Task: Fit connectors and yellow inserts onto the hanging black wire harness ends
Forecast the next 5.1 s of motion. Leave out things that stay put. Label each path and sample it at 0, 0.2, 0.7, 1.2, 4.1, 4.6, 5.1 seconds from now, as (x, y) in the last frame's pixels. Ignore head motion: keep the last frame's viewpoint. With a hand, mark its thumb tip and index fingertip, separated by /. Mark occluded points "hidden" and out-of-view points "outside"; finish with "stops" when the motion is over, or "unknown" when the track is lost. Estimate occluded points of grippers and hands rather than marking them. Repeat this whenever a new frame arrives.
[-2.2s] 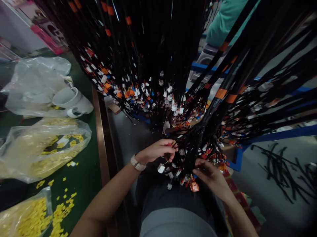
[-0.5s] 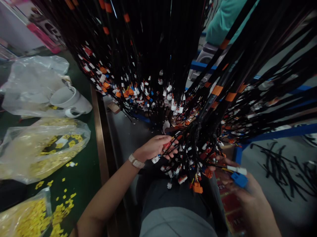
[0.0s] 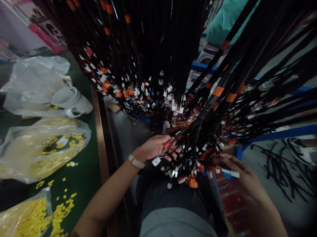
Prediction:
black wire harness with red, orange and blue connectors: (175, 146) (175, 149) (179, 155) (187, 164) hidden (226, 188) (207, 170)
black wire harness with blue and white connectors: (219, 168) (218, 166) (217, 160) (217, 160) hidden hidden hidden
left hand: (170, 137)/(175, 146) (169, 136)/(178, 147) (160, 142)/(187, 145) (172, 199)/(195, 158) (175, 154)/(174, 153) (183, 201)/(191, 213) (159, 178)/(164, 177)
right hand: (224, 159)/(220, 156) (227, 157)/(227, 153) (190, 155)/(183, 150) (185, 153)/(180, 150) unknown

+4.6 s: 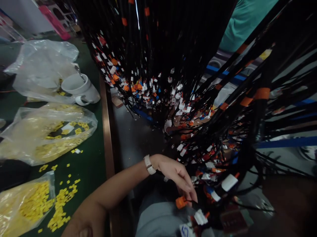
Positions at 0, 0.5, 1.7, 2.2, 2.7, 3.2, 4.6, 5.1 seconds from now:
black wire harness with red, orange and blue connectors: (233, 184) (216, 167) (180, 133) (182, 126) (180, 132) (181, 133) (184, 135) (183, 134)
left hand: (190, 193)/(196, 205) (170, 169)/(171, 170) (170, 124)/(180, 139) (168, 128)/(168, 129) (170, 126)/(172, 131) unknown

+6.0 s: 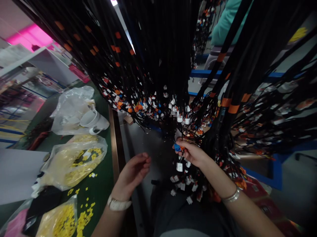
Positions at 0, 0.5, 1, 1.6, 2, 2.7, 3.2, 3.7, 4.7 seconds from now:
black wire harness with red, orange and blue connectors: (183, 150) (181, 146) (178, 143) (176, 144) stops
small yellow insert: hidden hidden (170, 141) (171, 143) (172, 143) (173, 145) (174, 146) hidden hidden
left hand: (147, 158)/(147, 156) (167, 141)/(168, 138) (168, 142)/(169, 140) (172, 144)/(172, 144) (171, 144)/(172, 145) (174, 145)/(174, 142) (174, 147)/(176, 141) (175, 150)/(176, 145) (172, 147)/(171, 144)
right hand: (176, 142)/(178, 142) (177, 137)/(179, 137) (175, 136)/(177, 136) (173, 137)/(177, 138) (173, 138)/(177, 139) (174, 139)/(177, 139) (174, 140)/(177, 140) (173, 143)/(177, 141) (173, 145)/(177, 142)

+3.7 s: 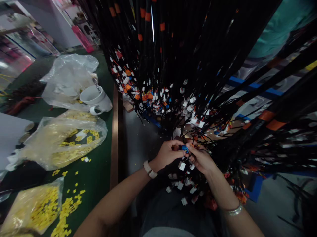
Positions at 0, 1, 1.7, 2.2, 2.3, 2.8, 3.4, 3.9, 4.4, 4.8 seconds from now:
left hand: (185, 153)/(186, 147) (182, 149)/(180, 145) (183, 153)/(181, 150) (183, 154)/(182, 151) (183, 154)/(182, 151) (183, 144)/(180, 147) (181, 144)/(180, 144) (180, 146)/(181, 146) stops
right hand: (186, 145)/(188, 144) (185, 147)/(188, 144) (183, 151)/(188, 148) (184, 153)/(188, 150) (184, 152)/(188, 149) (190, 145)/(189, 143) (191, 144)/(189, 144) (192, 140)/(188, 144) stops

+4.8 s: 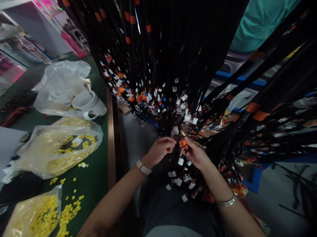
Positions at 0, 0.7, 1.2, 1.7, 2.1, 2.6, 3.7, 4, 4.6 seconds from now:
right hand: (184, 137)/(183, 142) (183, 138)/(183, 143) (183, 139)/(183, 142) (183, 140)/(182, 142) (183, 140)/(183, 143) (183, 140)/(183, 143) (181, 144)/(177, 142) (181, 146)/(177, 142) (179, 147)/(178, 143)

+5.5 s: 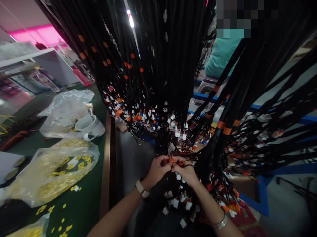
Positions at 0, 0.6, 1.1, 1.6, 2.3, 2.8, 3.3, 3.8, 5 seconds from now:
left hand: (170, 165)/(172, 163) (169, 160)/(170, 158) (158, 154)/(157, 151) (166, 158)/(168, 155) (167, 157)/(169, 155) (168, 158)/(169, 156) (169, 158)/(169, 159) (170, 160)/(170, 159) (173, 160)/(174, 160)
right hand: (171, 164)/(170, 161) (175, 157)/(169, 155) (175, 158)/(171, 152) (177, 155)/(173, 162) (175, 160)/(173, 157) (178, 157)/(176, 153) (178, 157)/(174, 157) (177, 158)/(176, 154) (178, 159)/(178, 157)

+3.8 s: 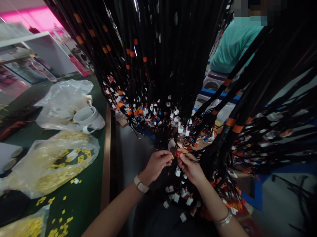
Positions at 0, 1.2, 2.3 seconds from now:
left hand: (173, 157)/(173, 156) (176, 156)/(177, 156) (180, 163)/(182, 159)
right hand: (180, 155)/(179, 151) (182, 156)/(181, 154) (183, 157)/(182, 157)

